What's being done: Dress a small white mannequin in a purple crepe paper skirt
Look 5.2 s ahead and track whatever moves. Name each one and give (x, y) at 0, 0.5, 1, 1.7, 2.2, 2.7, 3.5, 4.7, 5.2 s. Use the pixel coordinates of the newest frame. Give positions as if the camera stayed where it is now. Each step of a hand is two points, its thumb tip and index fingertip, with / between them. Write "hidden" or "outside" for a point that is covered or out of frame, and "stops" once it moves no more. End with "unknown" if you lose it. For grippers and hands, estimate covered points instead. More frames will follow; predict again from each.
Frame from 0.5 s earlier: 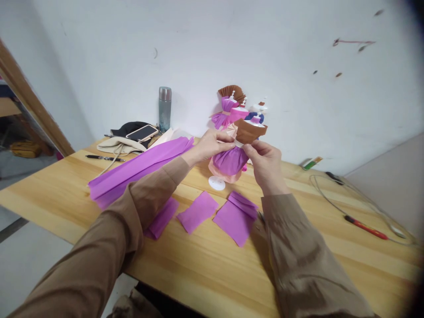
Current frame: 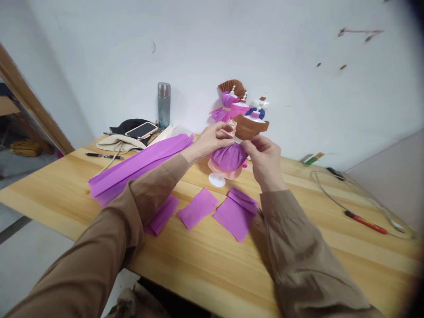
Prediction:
small mannequin with brown top and purple skirt: (234, 151) (234, 151) (242, 155) (244, 156) (241, 155) (238, 154) (235, 150) stops
left hand: (235, 142)/(232, 134) (239, 144)/(241, 136) (245, 150)/(252, 142) (244, 151)/(251, 144) (243, 149)/(245, 145) (241, 146)/(242, 142) (234, 132)/(235, 132) (256, 149)/(219, 173) (160, 213)/(159, 215)
right hand: (242, 142)/(244, 145) (242, 143)/(243, 143) (248, 145)/(249, 142) (248, 148)/(247, 136) (244, 146)/(244, 137) (252, 142)/(255, 138) (245, 143)/(242, 135) unknown

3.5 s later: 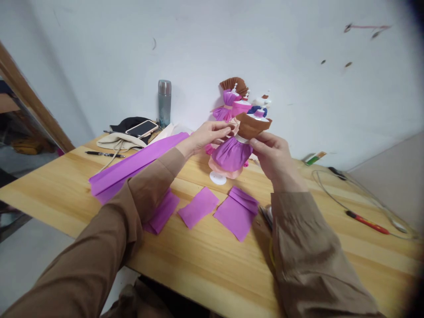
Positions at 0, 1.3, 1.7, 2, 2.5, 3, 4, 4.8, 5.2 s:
long purple crepe paper strip: (237, 213) (237, 213) (233, 214) (228, 205) (226, 203) (235, 204) (243, 195) (231, 209) (217, 207)
small purple crepe paper rectangle: (198, 207) (198, 207) (198, 207) (195, 204) (192, 181) stops
left hand: (235, 130)/(236, 131) (259, 148)/(221, 172) (161, 212)/(160, 214) (185, 198)/(177, 201) unknown

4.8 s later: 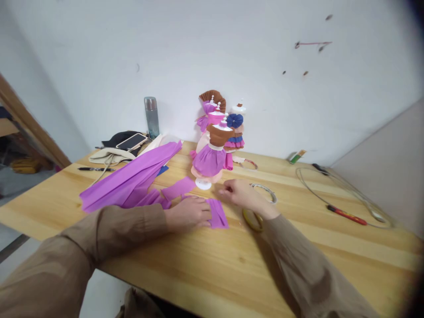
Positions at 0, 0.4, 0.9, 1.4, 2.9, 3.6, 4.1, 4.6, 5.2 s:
long purple crepe paper strip: (213, 213) (197, 212) (198, 231) hidden (196, 225) (197, 229) (197, 221) stops
small purple crepe paper rectangle: (178, 188) (178, 188) (178, 188) (187, 187) (187, 185) (186, 185) (187, 186) (185, 183) (178, 182)
left hand: (211, 224)/(208, 221) (171, 218)/(169, 219) (161, 174)/(157, 180) (185, 191)/(181, 191) (185, 190)/(183, 191) (183, 188)/(182, 191) (183, 190)/(181, 194) (182, 185)/(179, 190) (178, 180)/(174, 184)
right hand: (220, 192)/(228, 198) (213, 208)/(213, 208) (214, 214)/(208, 214) unknown

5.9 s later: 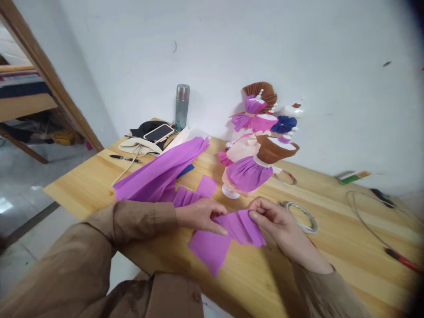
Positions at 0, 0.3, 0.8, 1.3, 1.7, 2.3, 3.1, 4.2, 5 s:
small mannequin with brown top and purple skirt: (255, 168) (255, 168) (255, 168) (255, 168) (255, 168) (255, 168) (289, 165) (301, 161) (305, 163)
long purple crepe paper strip: (233, 230) (237, 218) (218, 243) (219, 239) (219, 236) (219, 236) (220, 235) (219, 235) (220, 228)
left hand: (231, 238)/(219, 225) (226, 220)/(214, 213) (227, 236)/(216, 227) unknown
right hand: (247, 209)/(253, 218) (263, 198)/(258, 198) (271, 194)/(270, 194) (277, 182)/(286, 201) (270, 166)/(274, 149) (312, 140)/(308, 133) (337, 121)/(329, 122) (349, 125)/(344, 125) (267, 195)/(257, 182)

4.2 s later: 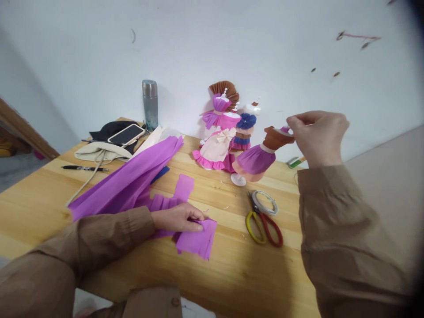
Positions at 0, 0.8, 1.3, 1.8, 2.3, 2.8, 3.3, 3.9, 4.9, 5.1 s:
long purple crepe paper strip: (197, 238) (197, 231) (212, 197) (212, 184) (214, 178) (215, 180) (213, 201) (209, 207) (200, 210) (200, 211)
left hand: (204, 232)/(189, 222) (206, 225)/(190, 221) (200, 180)/(198, 181) (197, 167)/(194, 168) (196, 165)/(193, 164) (185, 165)/(187, 161) (174, 190)/(176, 187) (174, 189)/(169, 196) (172, 201)/(175, 197) (171, 202)/(174, 198)
right hand: (292, 123)/(289, 123) (235, 194)/(226, 181) (226, 202)/(230, 202) (233, 184)/(237, 188) (239, 184)/(240, 180) (248, 187)/(251, 185) (241, 209)/(243, 200) (236, 213)/(235, 212) (224, 216)/(225, 206) (223, 216)/(223, 209)

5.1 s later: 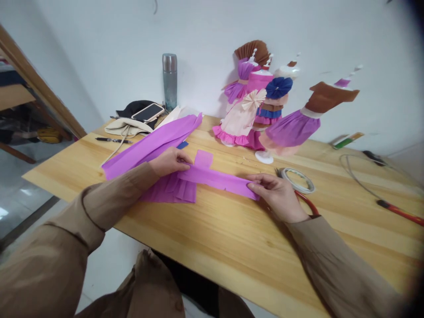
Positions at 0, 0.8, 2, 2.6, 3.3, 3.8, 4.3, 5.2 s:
long purple crepe paper strip: (220, 181) (216, 192) (214, 188) (213, 182) (225, 213) (229, 218) stops
white tape roll: (298, 180) (298, 180) (298, 180) (298, 180) (298, 179) (298, 175) (297, 171) (224, 176)
left hand: (190, 169)/(193, 166) (188, 174)/(185, 171) (188, 164)/(185, 162) (189, 157)/(188, 154) (202, 176)/(195, 176) (198, 163)/(198, 162) (195, 160)/(198, 158) (211, 181)/(219, 170)
right hand: (246, 185)/(246, 180) (243, 201)/(250, 207) (239, 204)/(252, 211) (240, 196)/(248, 200) (302, 188)/(297, 185) unknown

